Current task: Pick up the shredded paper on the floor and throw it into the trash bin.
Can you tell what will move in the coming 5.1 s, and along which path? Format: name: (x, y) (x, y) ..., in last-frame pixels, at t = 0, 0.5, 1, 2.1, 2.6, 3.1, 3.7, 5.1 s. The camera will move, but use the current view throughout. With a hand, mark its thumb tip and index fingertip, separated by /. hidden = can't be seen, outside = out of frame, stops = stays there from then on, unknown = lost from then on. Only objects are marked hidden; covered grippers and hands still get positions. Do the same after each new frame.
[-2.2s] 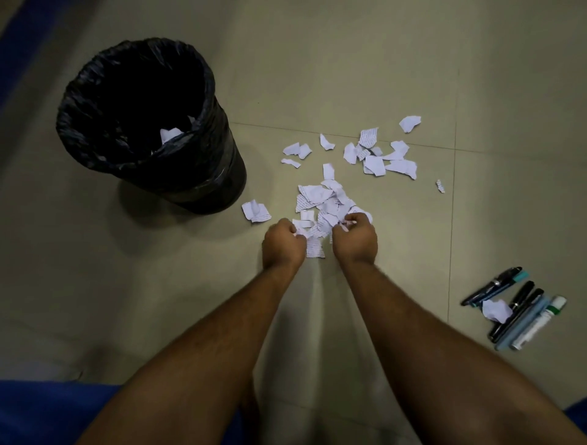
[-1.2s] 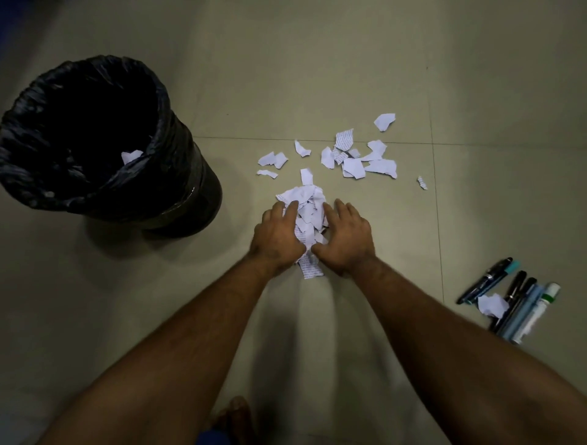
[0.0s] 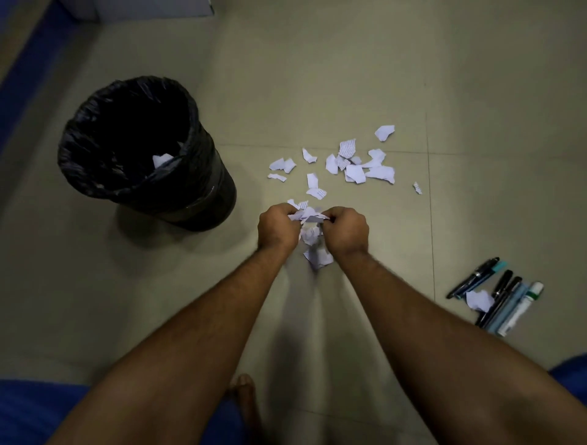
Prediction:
bunch of white paper scraps: (309, 220) (218, 121) (163, 164) stops
bunch of white paper scraps: (358, 165) (358, 165) (358, 165) (358, 165) (329, 207) (338, 202) (341, 191) (350, 193)
left hand: (298, 217)/(299, 218) (179, 118)/(186, 114) (105, 138)/(100, 129) (303, 246)/(291, 225) (303, 209)/(302, 197) (301, 188)/(300, 171) (320, 175)/(316, 161) (398, 184)/(409, 181)
right hand: (326, 220)/(321, 218) (218, 115)/(215, 124) (122, 124)/(129, 124) (312, 258)/(338, 233) (338, 220)/(355, 209) (355, 214)/(380, 201) (361, 209)/(381, 198) (371, 209)/(391, 197)

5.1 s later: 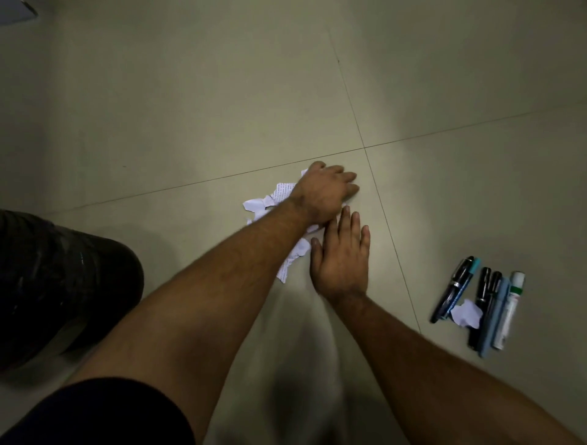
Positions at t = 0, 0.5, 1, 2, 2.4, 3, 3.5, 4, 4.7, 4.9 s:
bunch of white paper scraps: (289, 216) (280, 230) (276, 244) (271, 261) (168, 230) outside outside stops
bunch of white paper scraps: hidden hidden hidden hidden hidden hidden hidden (238, 268) (269, 261) (279, 266)
left hand: (341, 198)/(353, 188) (312, 228)/(319, 212) (273, 262)/(272, 241) (239, 278)/(243, 286) (134, 261)/(137, 276) outside outside (211, 275)/(220, 252) (249, 248)/(251, 247) (266, 280)/(256, 239)
right hand: (318, 238)/(338, 214) (319, 239)/(335, 216) (289, 278)/(313, 226) (291, 255)/(293, 260) (159, 221)/(177, 239) outside outside (244, 249)/(240, 233) (268, 270)/(260, 234) (281, 289)/(279, 246)

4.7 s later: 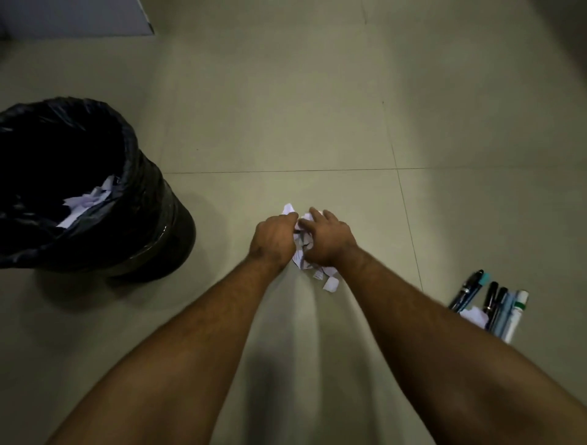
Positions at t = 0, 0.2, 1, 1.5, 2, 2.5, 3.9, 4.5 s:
bunch of white paper scraps: (305, 243) (312, 248) (317, 270) (315, 269) (279, 194) (44, 119) (84, 200) (84, 200)
left hand: (293, 225)/(294, 226) (300, 257)/(297, 222) (321, 274)/(316, 255) (299, 275)/(307, 277) (264, 188)/(264, 187) outside (299, 273)/(292, 264) (291, 278)/(289, 262)
right hand: (303, 249)/(300, 220) (316, 261)/(316, 231) (328, 277)/(321, 260) (336, 272)/(330, 273) (274, 187)/(279, 216) outside/(3, 129) (307, 268)/(320, 268) (310, 263)/(316, 284)

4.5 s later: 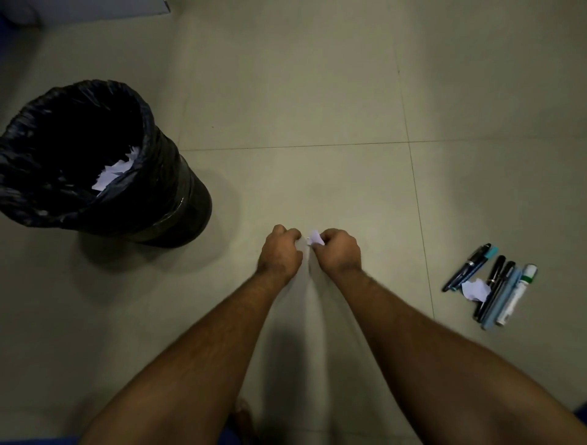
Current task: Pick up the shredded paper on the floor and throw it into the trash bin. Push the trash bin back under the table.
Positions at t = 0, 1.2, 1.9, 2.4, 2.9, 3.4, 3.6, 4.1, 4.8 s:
black lined trash bin: (103, 163) (103, 163) (44, 173) outside outside stops
left hand: (297, 247)/(296, 233) (111, 177)/(118, 193) (80, 196)/(69, 204) (6, 192)/(8, 193) unknown
right hand: (315, 233)/(320, 253) (107, 151)/(109, 141) (71, 170)/(92, 153) (15, 158)/(36, 156) unknown

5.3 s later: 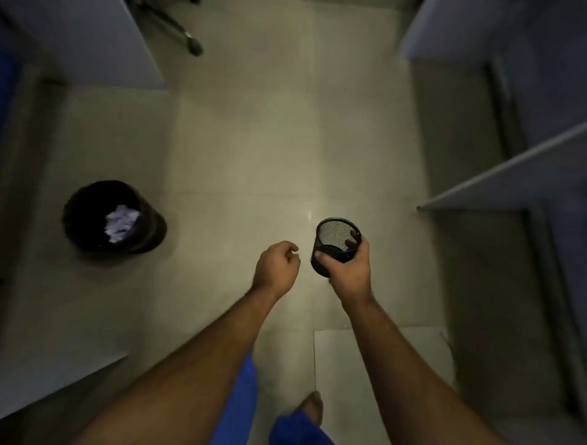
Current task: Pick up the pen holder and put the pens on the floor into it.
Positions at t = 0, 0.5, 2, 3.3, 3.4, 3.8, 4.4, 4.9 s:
black mesh pen holder: (336, 245) (363, 280) (346, 283) (360, 283) (359, 283) (361, 290) stops
white marker with green cap: hidden (349, 278) (349, 278) (349, 278) (349, 278) (354, 282) (373, 298) (369, 305)
left hand: (292, 258)/(297, 251) (330, 271)/(328, 270) (324, 266)/(323, 263) (356, 278)/(358, 278) (351, 273)/(352, 273) (350, 279)/(346, 275) (368, 290)/(367, 285) (346, 276)/(340, 272)
right hand: (317, 254)/(347, 235) (349, 279)/(372, 276) (336, 283)/(358, 283) (350, 284)/(370, 282) (350, 285)/(371, 285) (351, 291)/(374, 292) stops

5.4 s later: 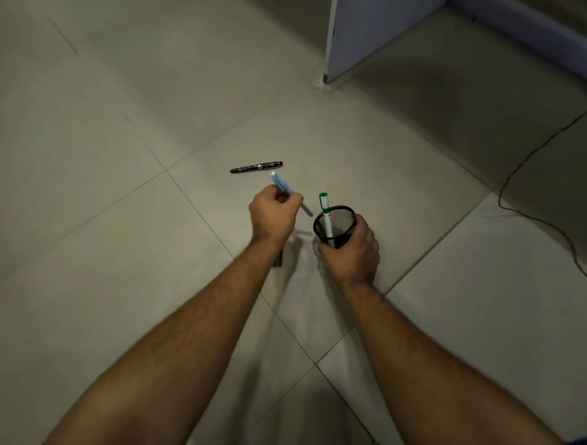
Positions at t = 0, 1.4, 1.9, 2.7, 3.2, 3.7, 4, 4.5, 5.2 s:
black mesh pen holder: (335, 228) (329, 229) (324, 228) (324, 224) (316, 229) (326, 220) (326, 216) (321, 207) (316, 212)
black pen with silver trim: (257, 167) (257, 167) (257, 167) (257, 167) (257, 167) (257, 167) (257, 167) (268, 172) (306, 193)
light blue pen: (292, 194) (302, 205) (302, 205) (302, 205) (302, 205) (302, 205) (302, 205) (302, 205) hidden
slim black pen: hidden (288, 195) (308, 206) (308, 206) (308, 206) (308, 206) (308, 206) (308, 206) hidden
black pen with gold trim: (277, 261) (277, 261) (280, 228) (305, 201) (298, 203) stops
dark pen with teal cap: (258, 231) (258, 231) (258, 231) (258, 231) (262, 224) (283, 184) (326, 201) stops
left hand: (296, 195)/(294, 199) (287, 192)/(288, 197) (277, 229)/(272, 226) (316, 213)/(313, 212) (264, 228)/(256, 228) (285, 181)/(282, 183) (305, 200)/(306, 191) (263, 179)/(260, 170) (310, 198)/(306, 191)
right hand: (319, 242)/(355, 218) (311, 243)/(347, 218) (305, 242)/(340, 216) (305, 237)/(336, 215) (298, 243)/(332, 217) (307, 231)/(342, 212) (307, 226)/(340, 204) (304, 222)/(336, 196) (296, 223)/(328, 197)

